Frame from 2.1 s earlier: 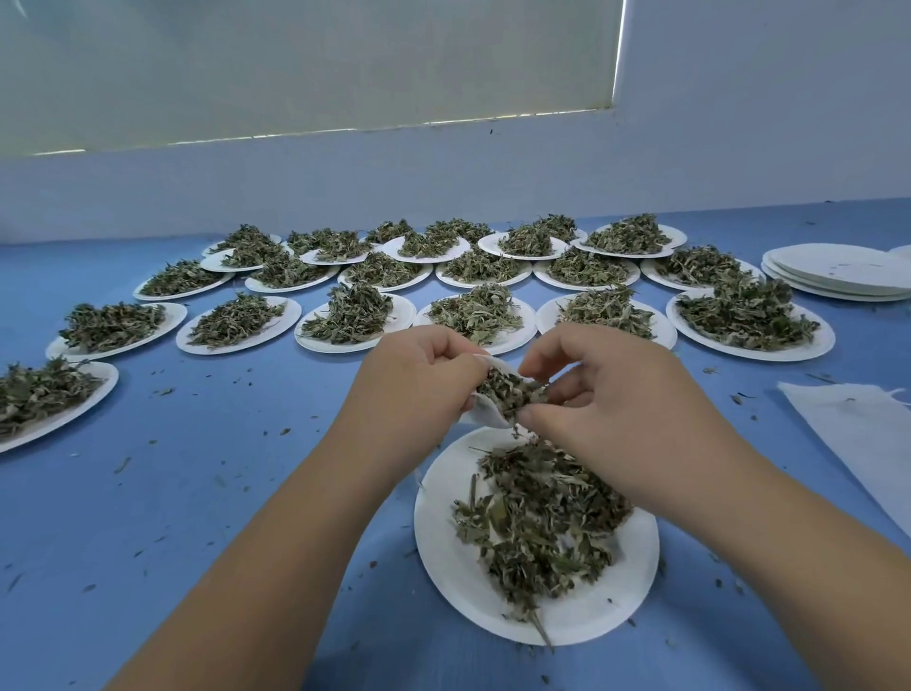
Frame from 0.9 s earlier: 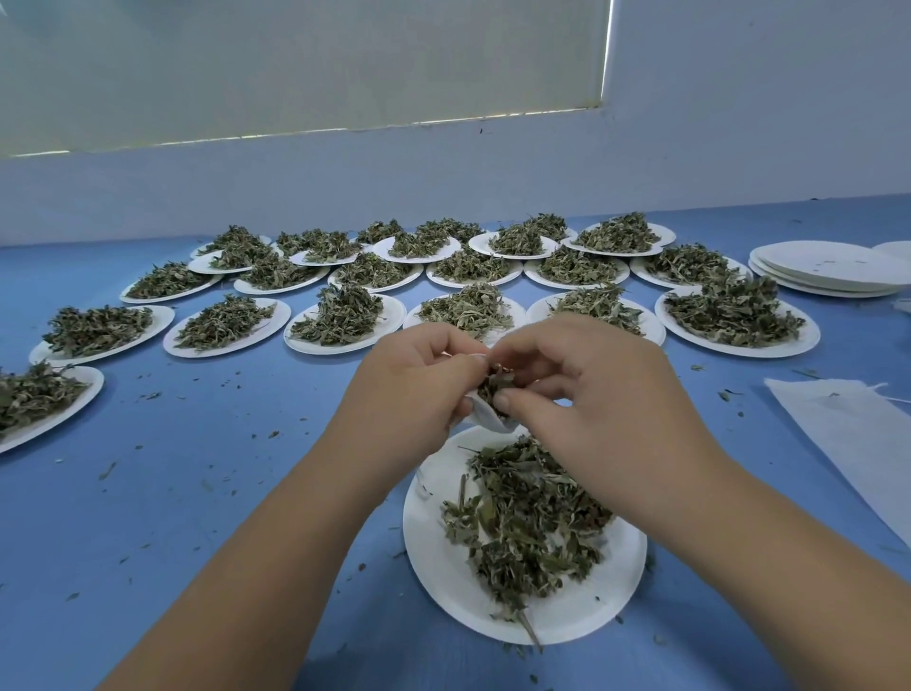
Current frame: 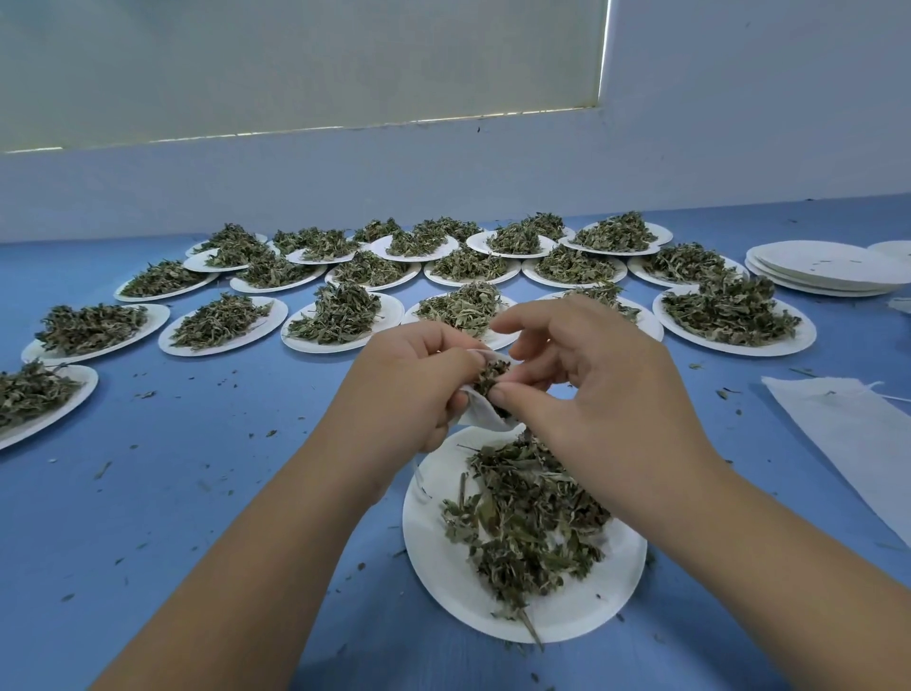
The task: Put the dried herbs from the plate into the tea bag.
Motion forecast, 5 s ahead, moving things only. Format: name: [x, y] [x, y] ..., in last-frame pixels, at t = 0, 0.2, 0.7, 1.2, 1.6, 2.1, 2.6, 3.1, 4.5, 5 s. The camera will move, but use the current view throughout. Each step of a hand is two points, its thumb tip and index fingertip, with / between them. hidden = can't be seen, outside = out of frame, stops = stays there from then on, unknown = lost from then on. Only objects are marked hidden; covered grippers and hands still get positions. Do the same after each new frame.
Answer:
white fabric tea bag: [484, 402] [488, 402] [496, 410] [499, 394] [511, 406] [489, 397] [464, 369] [469, 382] [485, 398] [480, 410]
clump of dried herbs: [568, 506] [568, 506] [568, 506] [568, 506] [568, 506] [568, 506] [568, 506] [588, 505] [577, 434] [512, 389]
left hand: [471, 360]/[485, 370] [476, 361]/[491, 371] [494, 366]/[506, 377] [482, 350]/[504, 359] [516, 368]/[539, 379] [470, 357]/[492, 369] [435, 330]/[461, 339] [440, 340]/[465, 352] [457, 358]/[478, 373] [468, 357]/[487, 368]
right hand: [494, 391]/[481, 330] [486, 383]/[497, 325] [477, 389]/[487, 388] [495, 355]/[489, 371] [493, 376]/[524, 389] [504, 396]/[506, 394] [568, 598]/[522, 460] [538, 521]/[527, 485] [573, 432]/[574, 427] [507, 384]/[509, 382]

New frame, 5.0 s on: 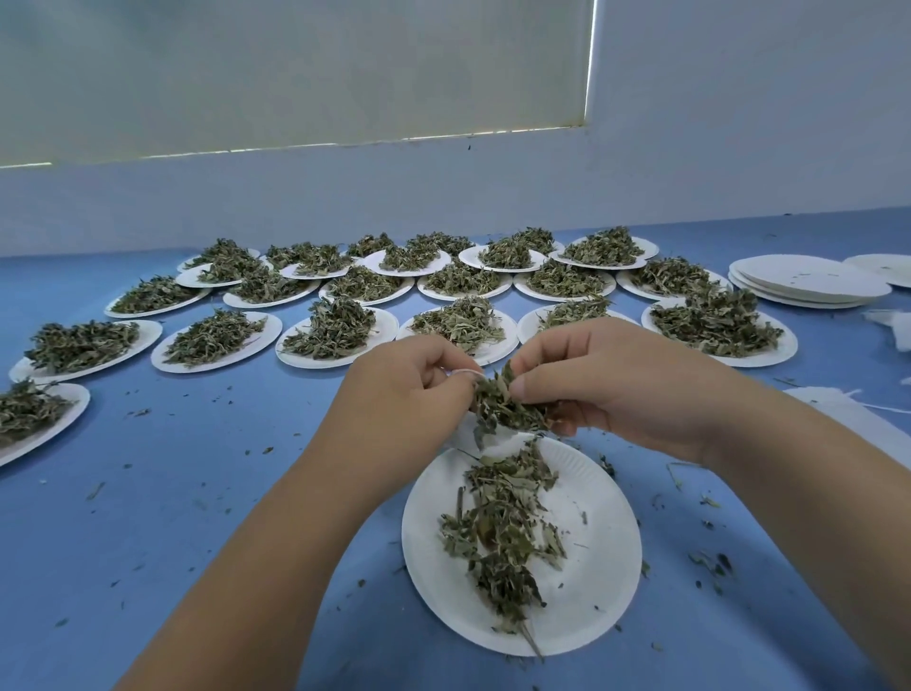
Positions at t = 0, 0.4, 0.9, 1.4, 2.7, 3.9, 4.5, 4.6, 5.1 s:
white fabric tea bag: [477, 425] [477, 434] [483, 438] [474, 433] [500, 437] [499, 438] [477, 414] [476, 416] [487, 417]
clump of dried herbs: [510, 405] [501, 410] [503, 415] [505, 410] [514, 418] [507, 415] [497, 402] [494, 402] [497, 391]
left hand: [465, 373]/[483, 383] [479, 380]/[493, 394] [486, 383]/[499, 399] [484, 378]/[497, 392] [501, 391]/[515, 406] [492, 379]/[515, 395] [458, 365]/[485, 372] [459, 365]/[487, 374] [472, 369]/[498, 379]
right hand: [503, 400]/[505, 397] [494, 411]/[508, 402] [502, 412]/[488, 409] [491, 446]/[493, 407] [518, 415]/[509, 438] [495, 404]/[512, 409] [512, 434]/[521, 403] [510, 428]/[522, 413] [492, 411]/[537, 388]

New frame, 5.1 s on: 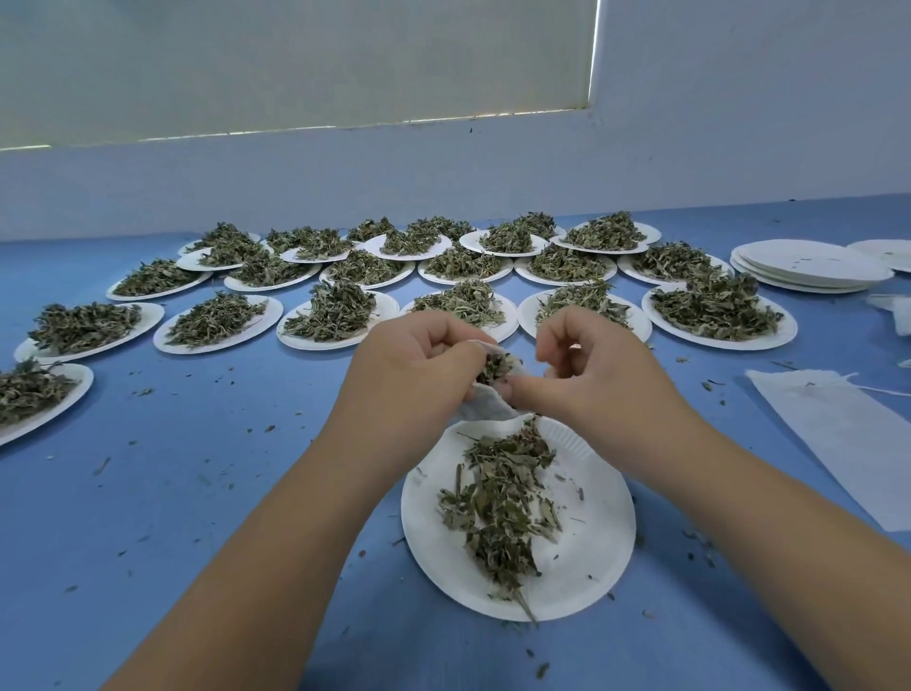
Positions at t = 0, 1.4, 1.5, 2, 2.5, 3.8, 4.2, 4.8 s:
white fabric tea bag: [485, 393] [471, 390] [464, 371] [464, 359] [418, 334] [438, 351] stops
clump of dried herbs with long stem: [498, 526] [498, 526] [498, 526] [498, 526] [498, 526] [507, 533] [508, 537] [497, 549]
left hand: [472, 347]/[496, 356] [450, 325]/[471, 332] [439, 318]/[459, 324] [443, 318]/[466, 319] [381, 290]/[410, 289] [406, 303]/[432, 304] [409, 306]/[437, 307] [403, 301]/[434, 303]
right hand: [490, 388]/[535, 365] [457, 359]/[457, 376] [429, 338]/[435, 360] [450, 335]/[450, 331] [469, 460]/[460, 403] [487, 560]/[432, 508] [494, 555]/[433, 517] [491, 529]/[478, 536]

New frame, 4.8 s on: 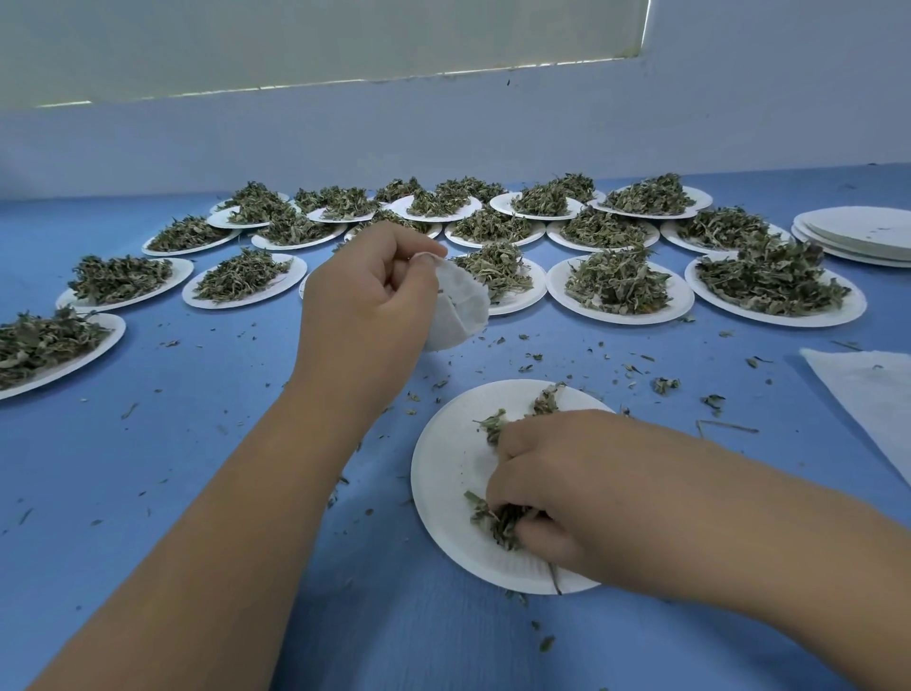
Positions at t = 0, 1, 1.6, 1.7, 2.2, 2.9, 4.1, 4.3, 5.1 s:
white fabric tea bag: [454, 305] [496, 338] [510, 366] [506, 369] [513, 372] [512, 371] [511, 370] [503, 366] [499, 351]
clump of dried herbs with long stem: [508, 519] [593, 341] [541, 335] [532, 339] [537, 341] [536, 340] [527, 349] [524, 347] [514, 336]
left hand: [420, 254]/[453, 256] [471, 290]/[498, 301] [497, 306]/[529, 315] [495, 307]/[527, 311] [505, 314]/[541, 315] [504, 316]/[534, 319] [503, 319]/[541, 325] [497, 311]/[527, 317] [494, 297]/[520, 304]
right hand: [501, 497]/[489, 504] [602, 341]/[571, 324] [527, 345]/[515, 322] [518, 351]/[506, 325] [518, 354]/[520, 343] [523, 347]/[531, 334] [529, 335]/[503, 315] [542, 324]/[504, 296] [515, 373]/[530, 316]

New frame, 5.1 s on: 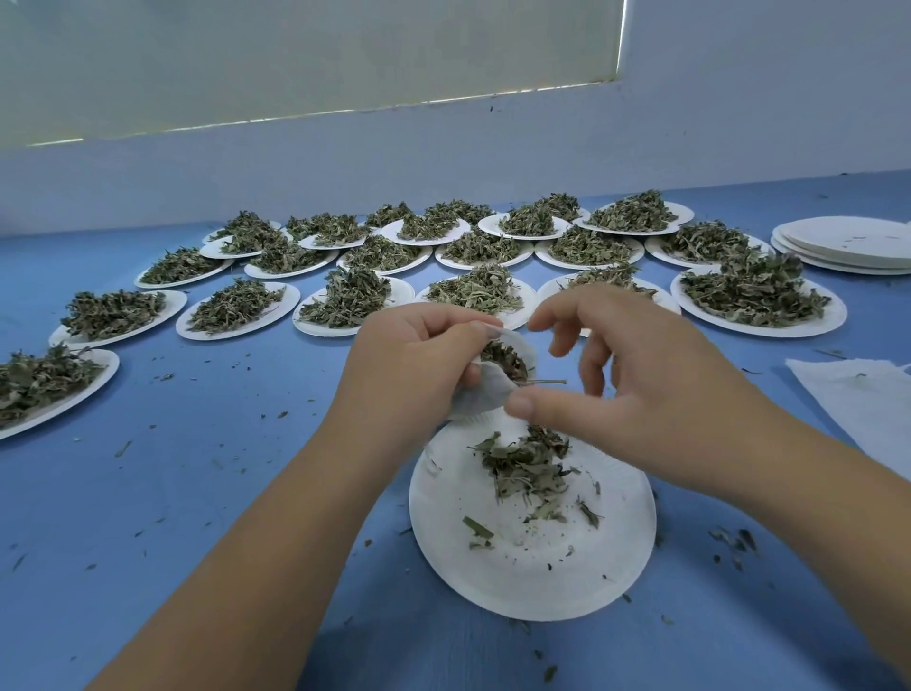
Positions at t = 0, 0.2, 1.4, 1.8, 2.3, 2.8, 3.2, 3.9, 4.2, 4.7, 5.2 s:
white fabric tea bag: [491, 376] [488, 374] [505, 378] [489, 374] [449, 351] [458, 357] [462, 357] [467, 359] [467, 361] [445, 335] [455, 335]
small clump of dried herbs: [527, 463] [527, 463] [527, 463] [527, 463] [527, 463] [526, 463] [511, 479] [516, 484] [532, 491] [524, 503] [509, 513]
left hand: [484, 324]/[510, 329] [478, 327]/[504, 326] [495, 327]/[525, 329] [474, 316]/[502, 319] [426, 297]/[453, 296] [437, 303]/[463, 302] [441, 305]/[467, 307] [451, 308]/[473, 312] [446, 311]/[474, 312] [410, 282]/[439, 280] [424, 292]/[445, 292]
right hand: [506, 401]/[519, 343] [513, 391]/[533, 374] [492, 351]/[501, 326] [493, 334]/[496, 347] [510, 396]/[514, 355] [490, 499]/[515, 445] [451, 549]/[472, 451] [458, 525]/[461, 449] [488, 532]/[468, 464] [496, 533]/[467, 481] [491, 511]/[495, 505]

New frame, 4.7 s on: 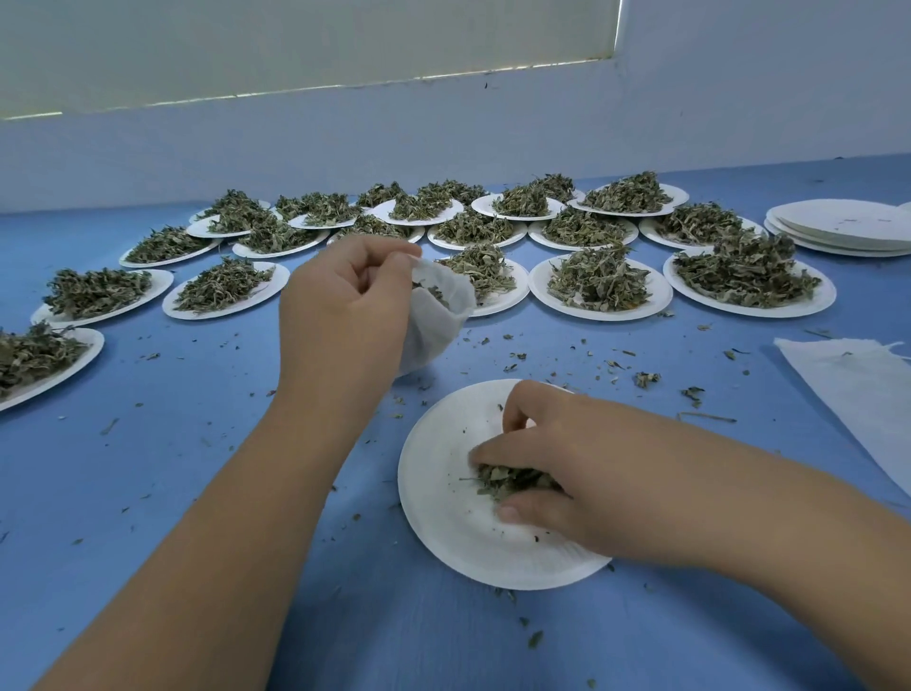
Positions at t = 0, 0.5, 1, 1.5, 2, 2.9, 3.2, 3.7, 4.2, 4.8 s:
white fabric tea bag: [434, 311] [445, 311] [485, 350] [508, 373] [527, 394] [523, 399] [514, 392] [511, 383] [516, 384] [493, 354]
small clump of dried herbs: [512, 477] [498, 488] [543, 398] [549, 372] [552, 369] [556, 362] [532, 366] [533, 357] [522, 350] [509, 341]
left hand: [399, 256]/[429, 253] [413, 266]/[435, 266] [458, 301]/[483, 306] [491, 328]/[519, 331] [517, 349]/[546, 357] [507, 338]/[541, 352] [501, 329]/[532, 340] [504, 329]/[536, 339] [512, 330]/[545, 336] [481, 299]/[513, 304]
right hand: [484, 506]/[457, 456] [480, 485]/[484, 481] [504, 410]/[523, 420] [513, 368]/[561, 395] [536, 388]/[547, 401] [506, 378]/[502, 369] [511, 364]/[516, 344] [518, 369]/[514, 347] [519, 370]/[509, 379] [526, 354]/[526, 311]

